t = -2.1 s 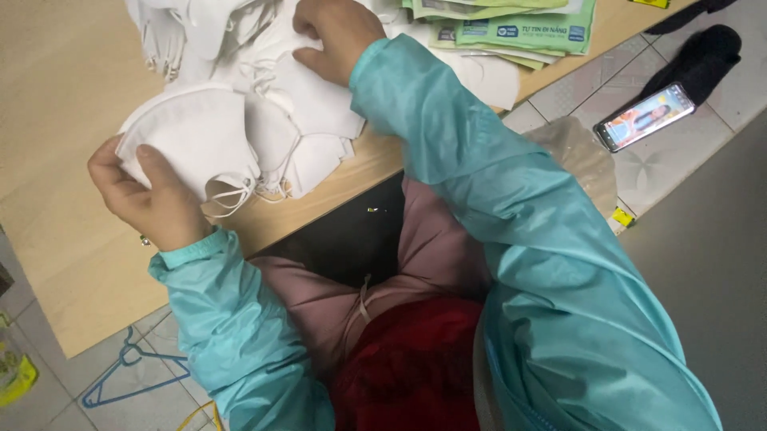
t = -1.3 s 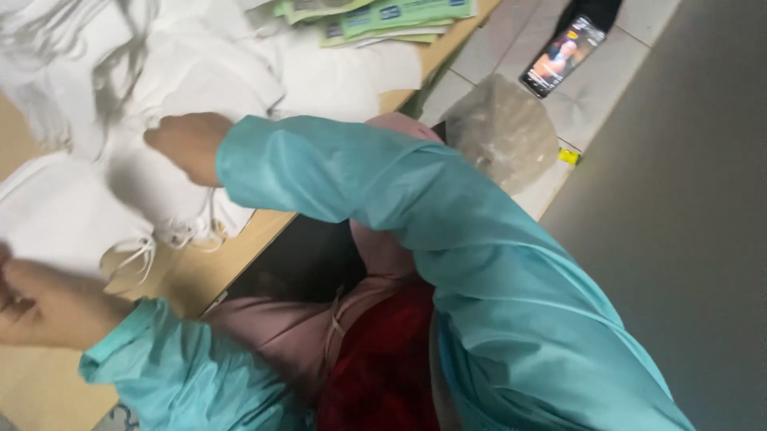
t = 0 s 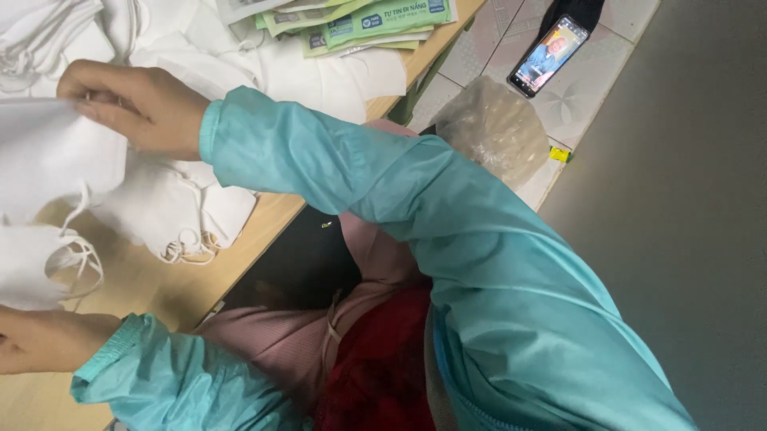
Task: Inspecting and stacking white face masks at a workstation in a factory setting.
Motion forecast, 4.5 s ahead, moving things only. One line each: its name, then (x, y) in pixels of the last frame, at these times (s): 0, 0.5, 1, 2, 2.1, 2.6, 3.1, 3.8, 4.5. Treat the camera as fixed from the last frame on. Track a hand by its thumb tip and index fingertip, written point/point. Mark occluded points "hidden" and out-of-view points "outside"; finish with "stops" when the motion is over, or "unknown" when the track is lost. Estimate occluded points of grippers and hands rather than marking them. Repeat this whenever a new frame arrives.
stack of white face masks: (30, 263) (86, 241) (43, 239) (58, 246) (57, 244) (58, 246) (40, 242) (178, 247) (118, 215)
white face mask: (58, 153) (102, 241) (43, 239) (65, 250) (64, 248) (64, 249) (45, 243) hidden hidden
white face mask: hidden hidden hidden (215, 153) (214, 151) (207, 148) (180, 192) (191, 241) (134, 233)
left hand: outside/(11, 260) (29, 254)/(39, 252) outside (4, 273)/outside (6, 273)/outside (8, 271)/outside (1, 272)/outside (142, 222)/(121, 201) (88, 245)/(75, 224)
right hand: (80, 109)/(70, 110) (117, 196)/(113, 198) (179, 112)/(166, 80) (188, 93)/(186, 96) (203, 111)/(196, 93) (185, 92)/(171, 101) (150, 140)/(147, 139) (132, 205)/(125, 210) (236, 103)/(177, 78)

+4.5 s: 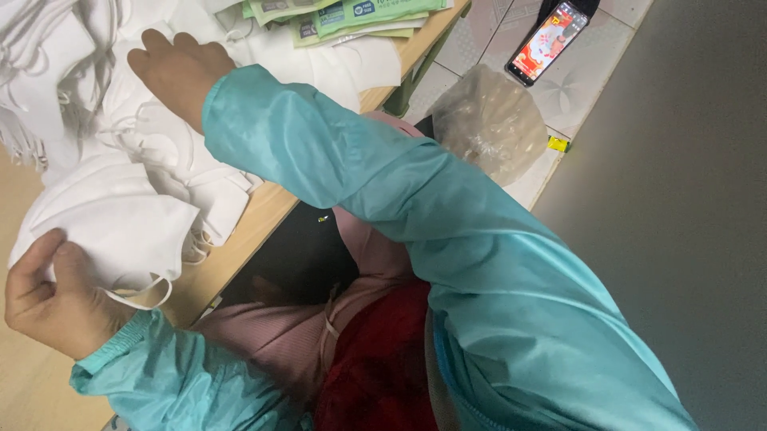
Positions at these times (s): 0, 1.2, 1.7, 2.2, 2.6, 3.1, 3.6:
stack of white face masks: (105, 221) (139, 239) (75, 228) (62, 235) (86, 227) stops
white face mask: (168, 108) (151, 221) (84, 239) (75, 245) (91, 237) stops
left hand: (75, 254)/(60, 233) (100, 235)/(100, 220) (31, 254)/(25, 254) (21, 266)/outside (46, 261)/outside (54, 261)/(43, 236) (53, 260)/(42, 237)
right hand: (225, 101)/(164, 76) (101, 194)/(96, 188) (130, 107)/(126, 90) (196, 112)/(162, 55) (205, 100)/(190, 103) (214, 113)/(193, 100) (213, 133)/(217, 122)

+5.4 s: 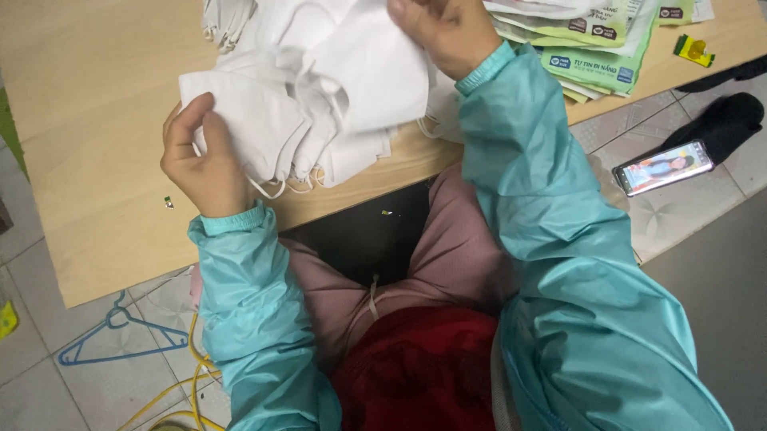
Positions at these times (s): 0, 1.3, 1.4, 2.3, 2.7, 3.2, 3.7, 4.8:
stack of white face masks: (252, 117) (300, 137) (302, 140) (285, 123) (188, 113) (185, 109) (191, 109) (204, 116)
white face mask: (372, 69) (334, 137) (333, 142) (287, 121) (187, 116) (185, 113) (190, 113) (203, 119)
left hand: (207, 115)/(211, 100) (292, 114)/(293, 108) (297, 117)/(296, 108) (246, 113)/(257, 99) (144, 128)/(139, 107) (143, 129)/(140, 108) (147, 130)/(143, 110) (161, 128)/(157, 108)
right hand: (393, 9)/(394, 9) (321, 96)/(323, 91) (318, 99)/(318, 94) (383, 35)/(388, 12) (312, 122)/(326, 47) (314, 139)/(310, 76) (362, 83)/(318, 23) (371, 83)/(330, 64)

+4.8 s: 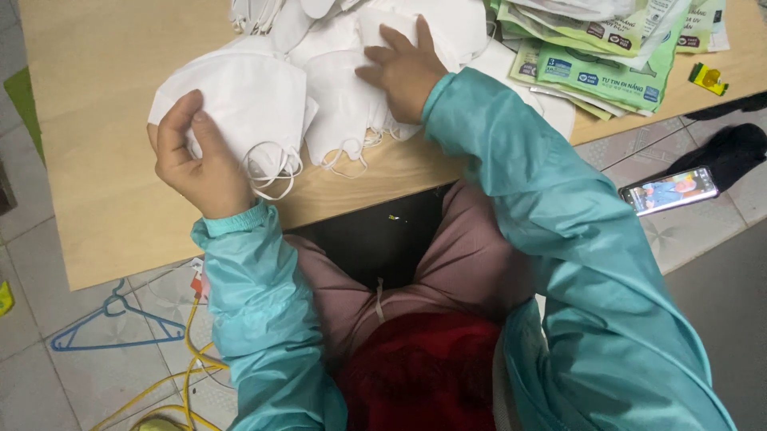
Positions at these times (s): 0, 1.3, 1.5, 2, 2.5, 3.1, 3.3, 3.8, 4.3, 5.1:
stack of white face masks: (240, 108) (223, 106) (258, 108) (286, 125) (258, 120) (252, 117) (257, 116) (288, 120) (292, 115) (315, 107)
white face mask: (240, 110) (223, 106) (258, 108) hidden hidden hidden hidden hidden hidden hidden
white face mask: (338, 108) (337, 116) (343, 128) (315, 121) (268, 114) (259, 111) (264, 110) hidden hidden hidden
white face mask: hidden (333, 71) (333, 71) (333, 71) (334, 96) (331, 74) (325, 40) (297, 110) (297, 111) (319, 98)
left hand: (198, 116)/(196, 97) (195, 117)/(198, 94) (220, 112)/(224, 93) (267, 104)/(277, 101) (237, 109)/(237, 103) (230, 109)/(229, 103) (230, 108)/(232, 103) (251, 101)/(259, 108) (252, 105)/(252, 123) (281, 89)/(279, 109)
right hand: (396, 89)/(357, 68) (372, 109)/(370, 102) (377, 118)/(371, 115) (343, 111)/(341, 109) (351, 97)/(348, 69) (364, 47)/(362, 40) (372, 23)/(368, 13) (333, 81)/(341, 87) (365, 75)/(362, 53) (408, 2)/outside

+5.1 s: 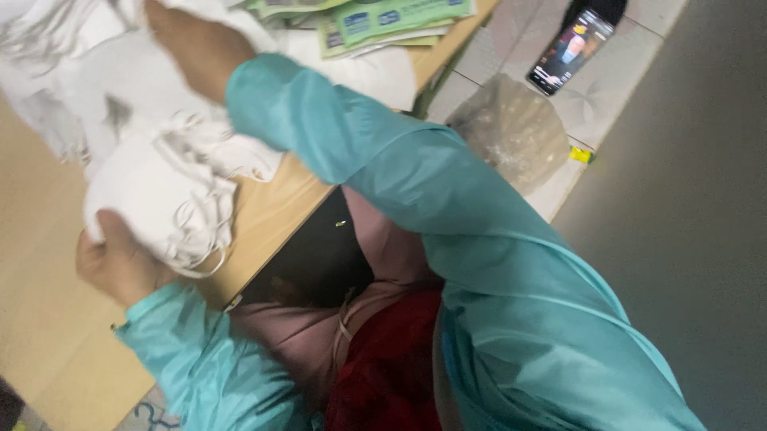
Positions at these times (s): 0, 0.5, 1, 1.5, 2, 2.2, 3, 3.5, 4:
stack of white face masks: (156, 201) (170, 183) (167, 186) (178, 180) (110, 197) (99, 209) (130, 204) (86, 210) (113, 211)
white face mask: (150, 194) (162, 180) (158, 186) (168, 179) (98, 196) (86, 209) hidden hidden hidden
white face mask: (132, 72) (173, 72) (178, 78) (170, 82) (180, 90) (181, 93) (130, 195) (83, 207) hidden
white face mask: hidden hidden hidden hidden hidden hidden (129, 88) (131, 116) (75, 186)
left hand: (105, 210)/(119, 227) (123, 193)/(140, 197) (123, 195)/(135, 191) (134, 193)/(134, 189) (59, 221)/(61, 212) (54, 227)/outside (66, 200)/(82, 193) (29, 230)/outside (4, 223)/(50, 195)
right hand: (177, 49)/outside (190, 65)/(193, 33) (202, 60)/(197, 28) (189, 63)/(175, 28) (202, 53)/(182, 43) (198, 51)/(187, 51) (162, 186)/(125, 144) (171, 78)/(165, 75) (130, 135)/(124, 120)

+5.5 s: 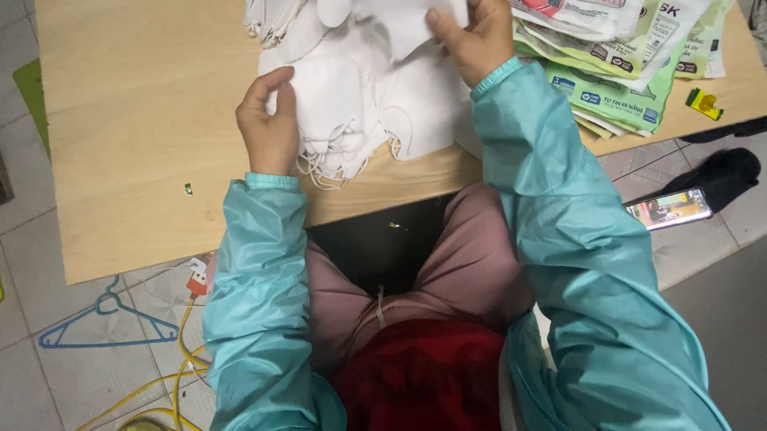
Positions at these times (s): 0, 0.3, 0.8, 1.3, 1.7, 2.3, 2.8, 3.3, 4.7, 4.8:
stack of white face masks: (326, 102) (321, 114) (326, 110) (326, 105) (332, 109) (340, 130) (341, 130) (351, 127) (351, 148) (348, 148)
white face mask: (413, 22) (345, 78) (328, 102) (326, 101) (332, 103) hidden hidden hidden hidden hidden
white face mask: (425, 108) (425, 108) (425, 108) (405, 90) (412, 103) (364, 137) (361, 129) (390, 127) hidden hidden
white face mask: hidden hidden hidden hidden hidden hidden (405, 45) (405, 74) (370, 143) (368, 144)
left hand: (285, 87)/(291, 72) (253, 64)/(296, 70) (289, 83)/(290, 78) (278, 89)/(278, 62) (284, 88)/(300, 80) (343, 102)/(340, 96) (324, 97)/(323, 95) (307, 98)/(311, 93) (334, 107)/(327, 102) (334, 110)/(326, 103)
right hand: (429, 9)/outside (376, 86)/(381, 76) (371, 96)/(378, 82) (417, 86)/(413, 58) (422, 100)/(417, 94) (350, 108)/(357, 99) (371, 84)/(374, 73) (422, 79)/(420, 65) (351, 99)/(353, 100) (351, 101)/(353, 100)

